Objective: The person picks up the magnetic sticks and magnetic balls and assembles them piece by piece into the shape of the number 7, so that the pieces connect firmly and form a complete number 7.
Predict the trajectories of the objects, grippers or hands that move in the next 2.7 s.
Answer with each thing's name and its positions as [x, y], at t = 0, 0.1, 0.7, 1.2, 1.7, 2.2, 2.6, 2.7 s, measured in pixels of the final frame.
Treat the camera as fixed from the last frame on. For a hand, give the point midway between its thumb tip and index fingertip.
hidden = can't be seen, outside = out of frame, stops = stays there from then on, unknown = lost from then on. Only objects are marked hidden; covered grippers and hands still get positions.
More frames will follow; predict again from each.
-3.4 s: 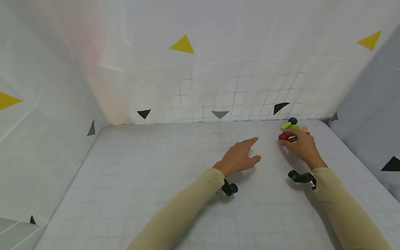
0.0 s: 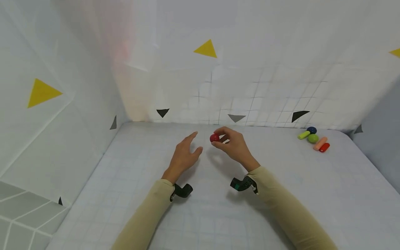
red magnetic ball: [214, 139] [212, 140] [204, 147] stops
left hand: [203, 140] [203, 140] [204, 146] [209, 147] stops
right hand: [217, 139] [215, 139] [208, 147] [209, 147] [210, 147] [221, 141] [229, 140] [231, 139]

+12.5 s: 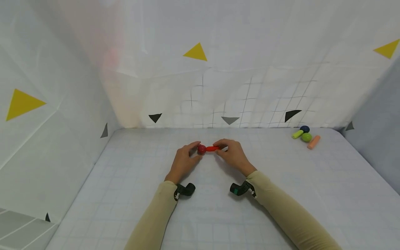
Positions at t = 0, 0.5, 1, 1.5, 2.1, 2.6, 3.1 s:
right hand: [219, 149] [219, 149] [219, 149] [219, 150] [220, 150] [229, 143] [245, 133]

